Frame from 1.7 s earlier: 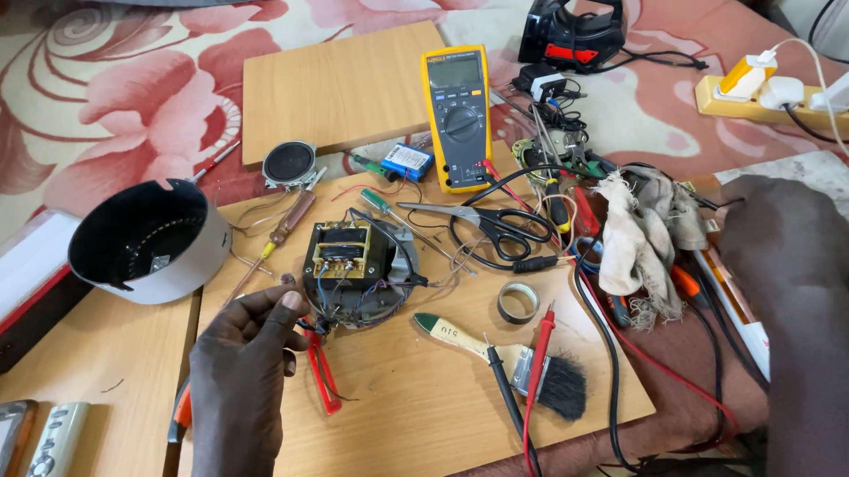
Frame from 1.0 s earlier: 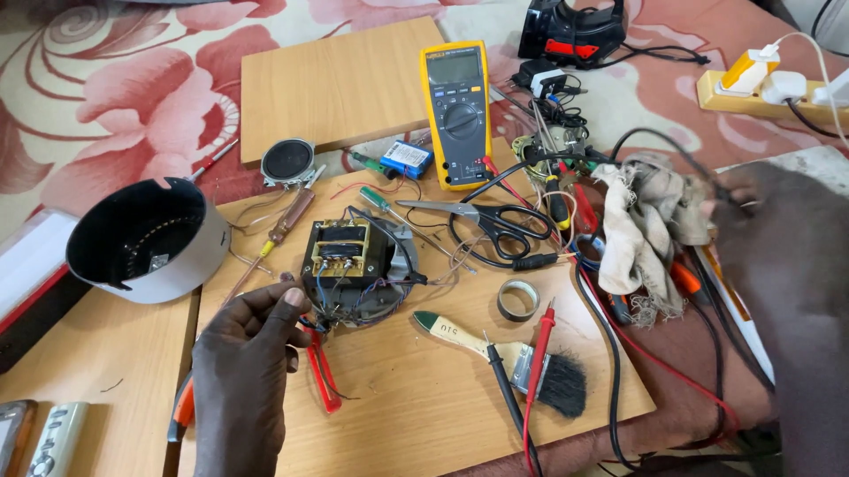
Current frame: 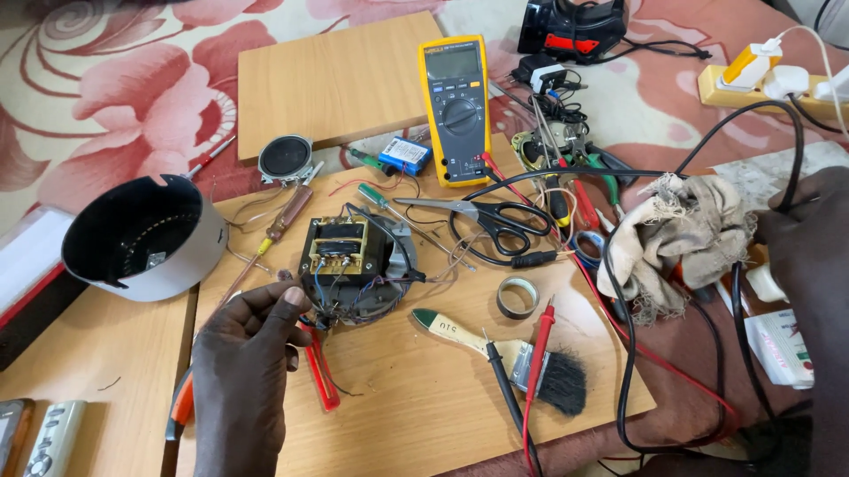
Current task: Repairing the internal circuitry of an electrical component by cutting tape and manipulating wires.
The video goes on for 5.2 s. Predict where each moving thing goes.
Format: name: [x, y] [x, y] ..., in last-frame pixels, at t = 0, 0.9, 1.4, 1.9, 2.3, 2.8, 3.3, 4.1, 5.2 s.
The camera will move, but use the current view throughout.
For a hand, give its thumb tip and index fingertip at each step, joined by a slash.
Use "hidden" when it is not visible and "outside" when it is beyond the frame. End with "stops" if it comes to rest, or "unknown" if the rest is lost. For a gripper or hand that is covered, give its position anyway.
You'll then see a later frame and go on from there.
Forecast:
soldering iron wrapped in white cloth: [679, 238] [658, 222] [611, 260] [506, 279] stops
black power plug with cord: [785, 203] [760, 201] [738, 200] [738, 200] [728, 203] [782, 196] [800, 196] [792, 204] [783, 210]
right hand: [761, 214]/[785, 205] [686, 225]/[710, 201] [655, 240]/[640, 204] [585, 213]/[589, 204] [741, 208]/[755, 207] [785, 210]/[778, 190] [777, 198]/[806, 195] [759, 219]/[787, 211] [751, 228]/[775, 212]

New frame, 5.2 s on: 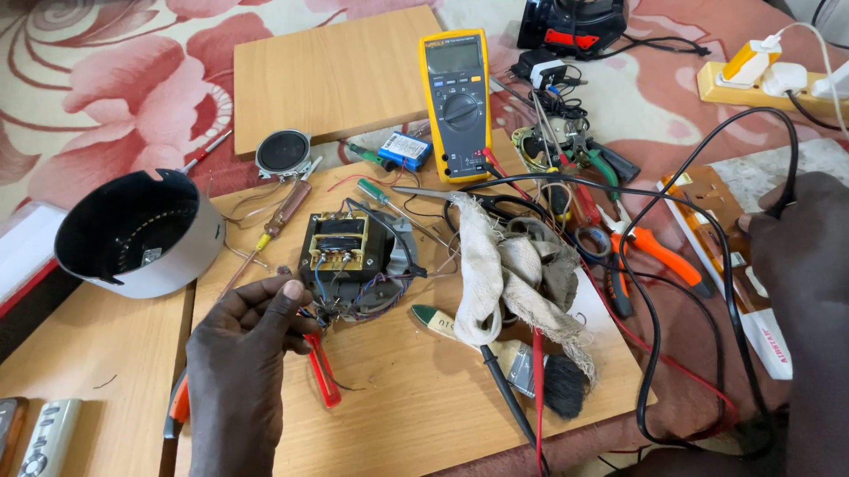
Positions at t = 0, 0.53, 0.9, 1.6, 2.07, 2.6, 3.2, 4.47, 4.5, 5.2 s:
black power plug with cord: [781, 205] [741, 230] [741, 230] [741, 230] [741, 230] [741, 230] [741, 230] [741, 230] [741, 230] hidden
thin wires with small black switch: [313, 315] [314, 314] [315, 315] [315, 316] [317, 317] [324, 327] [327, 325] [330, 327] [330, 327] [324, 332]
left hand: [292, 290]/[288, 283] [291, 296]/[286, 285] [292, 296]/[286, 286] [290, 295]/[286, 289] [283, 300]/[284, 289] [291, 310]/[293, 305] [297, 316]/[298, 315] [311, 327]/[311, 321] [312, 327]/[311, 322] [285, 319]/[291, 319]
right hand: [750, 223]/[774, 207] [708, 222]/[719, 234] [669, 250]/[698, 259] [659, 211]/[673, 197] [340, 412]/[346, 364] [349, 356]/[356, 337] [348, 341]/[353, 321] [354, 331]/[353, 318] [353, 332]/[352, 318] [346, 353]/[344, 329]

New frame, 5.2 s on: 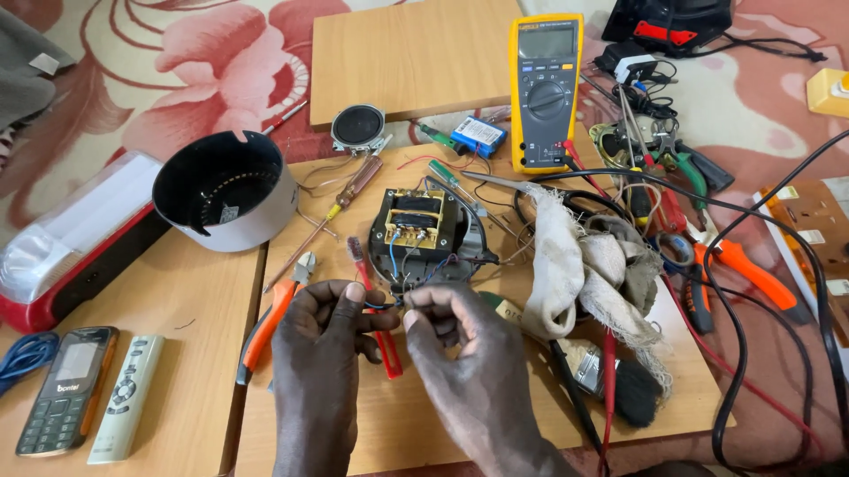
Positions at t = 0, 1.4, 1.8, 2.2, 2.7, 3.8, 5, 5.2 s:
thin wires with small black switch: [390, 306] [373, 293] [365, 290] [368, 285] [368, 287] [371, 287] [370, 287] [364, 283]
left hand: [353, 290]/[357, 290] [335, 268]/[337, 268] [319, 262]/[323, 262] [325, 259]/[327, 255] [326, 260]/[328, 256] [331, 258]/[332, 257] [328, 259]/[330, 258] [323, 259]/[325, 258]
right hand: [411, 328]/[410, 305] [371, 364]/[374, 351] [480, 243]/[485, 219] [531, 236]/[525, 225] [465, 281]/[466, 267] [449, 266]/[483, 156] [353, 350]/[364, 306] [346, 351]/[335, 330]

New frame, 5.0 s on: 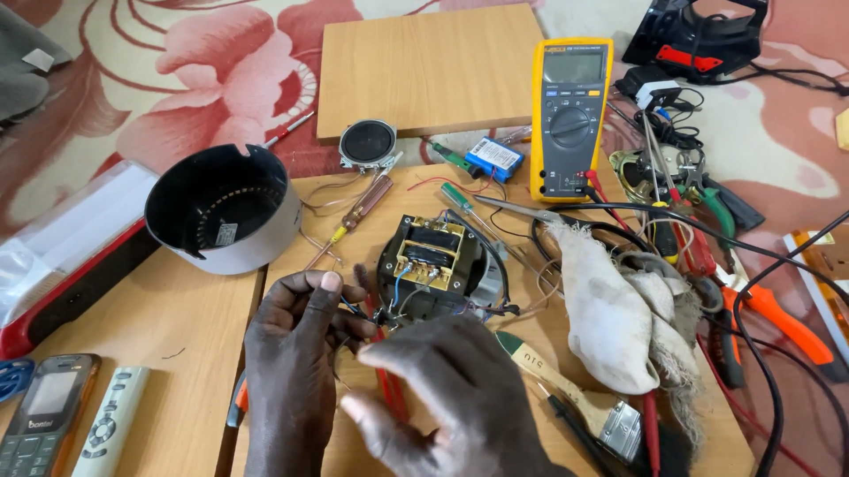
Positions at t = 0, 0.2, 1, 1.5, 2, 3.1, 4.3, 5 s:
left hand: [328, 285]/[329, 282] [322, 284]/[324, 282] [310, 282]/[317, 280] [313, 283]/[318, 280] [317, 283]/[324, 281] [327, 275]/[335, 278] [318, 271]/[330, 270] [317, 284]/[324, 283]
right hand: [353, 401]/[368, 352] [344, 396]/[334, 375] [380, 407]/[380, 407] [376, 425]/[380, 409] [368, 429]/[375, 420] [374, 426]/[380, 421] [373, 416]/[383, 412] [377, 416]/[393, 413]

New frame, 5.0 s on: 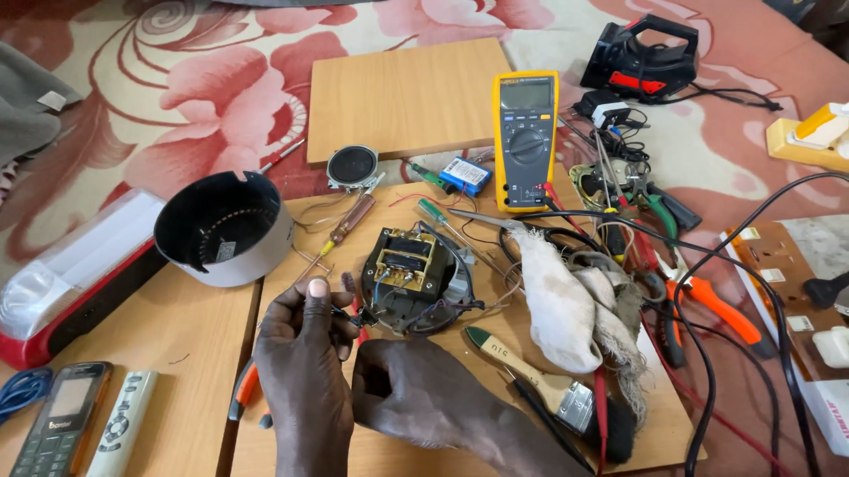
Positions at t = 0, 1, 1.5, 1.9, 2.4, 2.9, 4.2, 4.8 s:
right hand: [371, 398]/[384, 397] [371, 410]/[379, 412] [421, 304]/[433, 335] [455, 254]/[467, 225] [503, 230]/[503, 216] [512, 269]/[508, 257] [517, 262]/[524, 252] [474, 308]/[468, 300]

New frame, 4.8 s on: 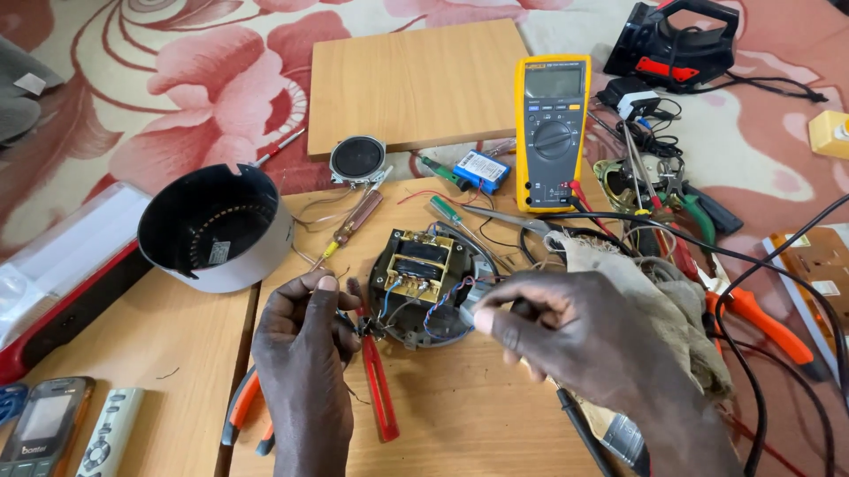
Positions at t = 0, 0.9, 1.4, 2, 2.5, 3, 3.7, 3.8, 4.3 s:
thin wires with small black switch: [361, 323] [360, 324] [361, 322] [361, 324] [361, 324] [356, 324] [341, 313] [341, 312] [341, 305]
left hand: [323, 284]/[325, 276] [323, 282]/[327, 277] [324, 281]/[327, 276] [323, 281]/[328, 277] [325, 282]/[328, 278] [317, 282]/[319, 278] [299, 281]/[299, 279] stops
right hand: [488, 325]/[481, 313] [485, 299]/[492, 298] [437, 332]/[451, 310] [501, 298]/[518, 294] [498, 306]/[494, 254] [445, 349]/[496, 250] [421, 357]/[485, 289] [420, 356]/[480, 295] [396, 358]/[466, 321]

